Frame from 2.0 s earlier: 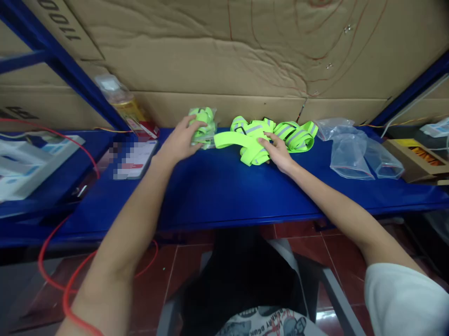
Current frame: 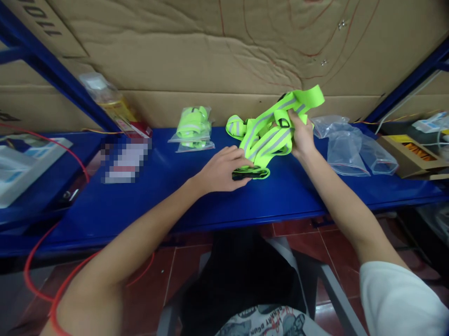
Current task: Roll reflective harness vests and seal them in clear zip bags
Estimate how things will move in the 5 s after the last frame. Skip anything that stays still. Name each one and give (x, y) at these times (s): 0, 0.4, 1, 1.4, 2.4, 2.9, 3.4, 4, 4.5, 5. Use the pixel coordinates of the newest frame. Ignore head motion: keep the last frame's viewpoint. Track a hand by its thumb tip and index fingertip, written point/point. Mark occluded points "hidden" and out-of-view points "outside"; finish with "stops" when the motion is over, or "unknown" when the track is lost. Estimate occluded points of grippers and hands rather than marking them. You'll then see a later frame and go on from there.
neon reflective harness vest: (272, 135) (273, 142) (283, 135) (291, 161) (243, 188) (252, 178) (259, 174) (249, 169) (243, 170) (245, 168)
left hand: (251, 179)/(252, 170) (259, 185)/(256, 168) (249, 189)/(235, 182) (230, 172)/(245, 172) (229, 159)/(233, 164) (236, 160)/(233, 141) (222, 129)/(223, 141) (194, 104)/(201, 115) (217, 125)/(204, 121) (190, 112)/(204, 108)
right hand: (290, 104)/(284, 110) (290, 106)/(286, 113) (315, 98)/(311, 102) unknown

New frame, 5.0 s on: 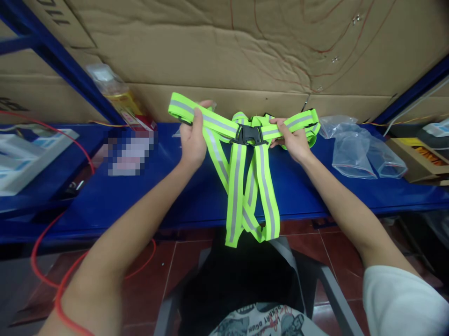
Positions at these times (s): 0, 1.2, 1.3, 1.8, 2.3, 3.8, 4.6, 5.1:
neon reflective harness vest: (249, 166) (249, 167) (248, 169) (249, 177) (251, 184) (249, 188) (251, 187) (251, 183)
left hand: (196, 107)/(210, 104) (188, 107)/(207, 112) (186, 107)/(205, 117) (215, 126)/(238, 132) (253, 163)/(253, 133) (236, 152)/(232, 159) (244, 161)/(242, 155) (243, 152)/(247, 147)
right hand: (276, 119)/(271, 123) (288, 112)/(289, 124) (285, 113)/(284, 126) (297, 115)/(266, 131) (264, 132)/(266, 134) (251, 170)/(244, 155) (254, 164)/(249, 152) (254, 152)/(252, 141)

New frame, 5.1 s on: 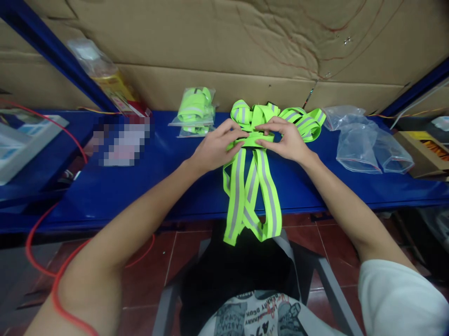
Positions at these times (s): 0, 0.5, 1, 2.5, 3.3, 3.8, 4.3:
neon reflective harness vest: (251, 175) (256, 175) (256, 175) (253, 179) (255, 176) (256, 169) (256, 166)
left hand: (244, 143)/(248, 137) (248, 145)/(245, 138) (244, 147)/(243, 135) (241, 146)/(241, 138) (237, 154)/(239, 135) (236, 151)/(234, 140) (241, 148)/(239, 140)
right hand: (255, 143)/(254, 131) (257, 144)/(257, 130) (252, 147)/(253, 133) (254, 154)/(252, 141) (251, 159)/(248, 131) (257, 148)/(255, 141) (256, 157)/(259, 144)

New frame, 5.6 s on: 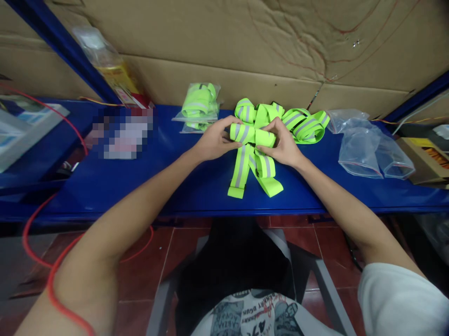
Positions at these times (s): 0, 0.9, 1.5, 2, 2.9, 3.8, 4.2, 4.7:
neon reflective harness vest: (253, 149) (253, 152) (252, 148) (247, 146) (250, 149) (254, 142) (249, 143) (249, 140)
left hand: (247, 147)/(243, 128) (242, 153)/(239, 139) (245, 155)/(245, 142) (235, 145)/(244, 135) (245, 160)/(250, 143) (247, 155)/(250, 132) (244, 150)/(242, 145) (246, 149)/(241, 145)
right hand: (253, 150)/(257, 125) (258, 156)/(254, 134) (255, 157)/(263, 137) (260, 149)/(269, 143) (258, 166)/(260, 143) (260, 151)/(251, 122) (260, 148)/(262, 117) (327, 131)/(329, 128)

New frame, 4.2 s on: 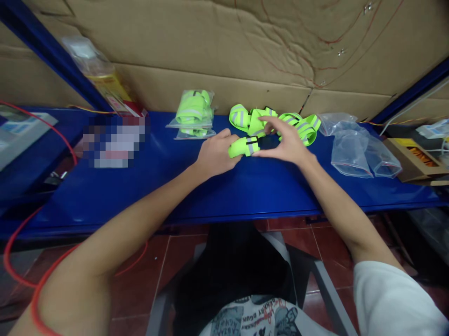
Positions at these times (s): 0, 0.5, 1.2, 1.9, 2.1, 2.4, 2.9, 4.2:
neon reflective harness vest: (243, 147) (243, 144) (242, 140) (245, 144) (245, 144) (242, 143) (236, 140) (236, 138)
clear zip bag: (338, 122) (339, 121) (295, 72) (258, 111) (251, 110) (253, 108) (262, 100) (246, 112)
left hand: (240, 154)/(237, 150) (241, 154)/(236, 149) (241, 151)/(233, 148) (250, 155)/(243, 144) (251, 155)/(244, 145) (251, 153)/(244, 145) (248, 146)/(239, 139) (246, 139)/(231, 131)
right hand: (255, 153)/(255, 122) (319, 133)/(320, 130) (292, 115)/(295, 88) (262, 133)/(253, 129) (263, 134)/(253, 132) (264, 130)/(262, 114) (262, 138)/(250, 129) (258, 136)/(254, 128)

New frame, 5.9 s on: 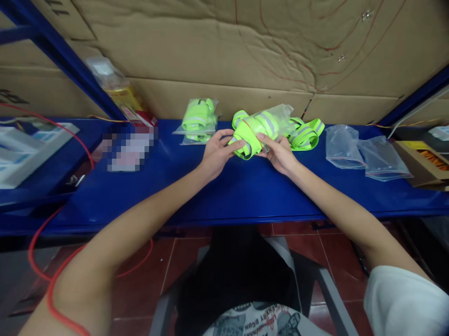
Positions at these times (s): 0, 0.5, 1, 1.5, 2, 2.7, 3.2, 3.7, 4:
neon reflective harness vest: (254, 133) (256, 134) (255, 135) (262, 134) (253, 133) (248, 143) stops
clear zip bag: (269, 124) (265, 128) (265, 125) (274, 121) (260, 122) (250, 137) (245, 140) stops
left hand: (247, 146)/(233, 134) (246, 142)/(235, 135) (247, 142)/(230, 131) (255, 166)/(243, 128) (251, 149)/(234, 133) (252, 166)/(249, 134) (247, 151)/(243, 132) (237, 151)/(244, 137) (237, 156)/(249, 143)
right hand: (257, 133)/(258, 129) (252, 137)/(251, 128) (250, 140)/(248, 134) (253, 138)/(255, 132) (250, 135)/(246, 138) (247, 142)/(247, 157) (247, 150)/(247, 134) (255, 154)/(249, 138) (258, 151)/(255, 147)

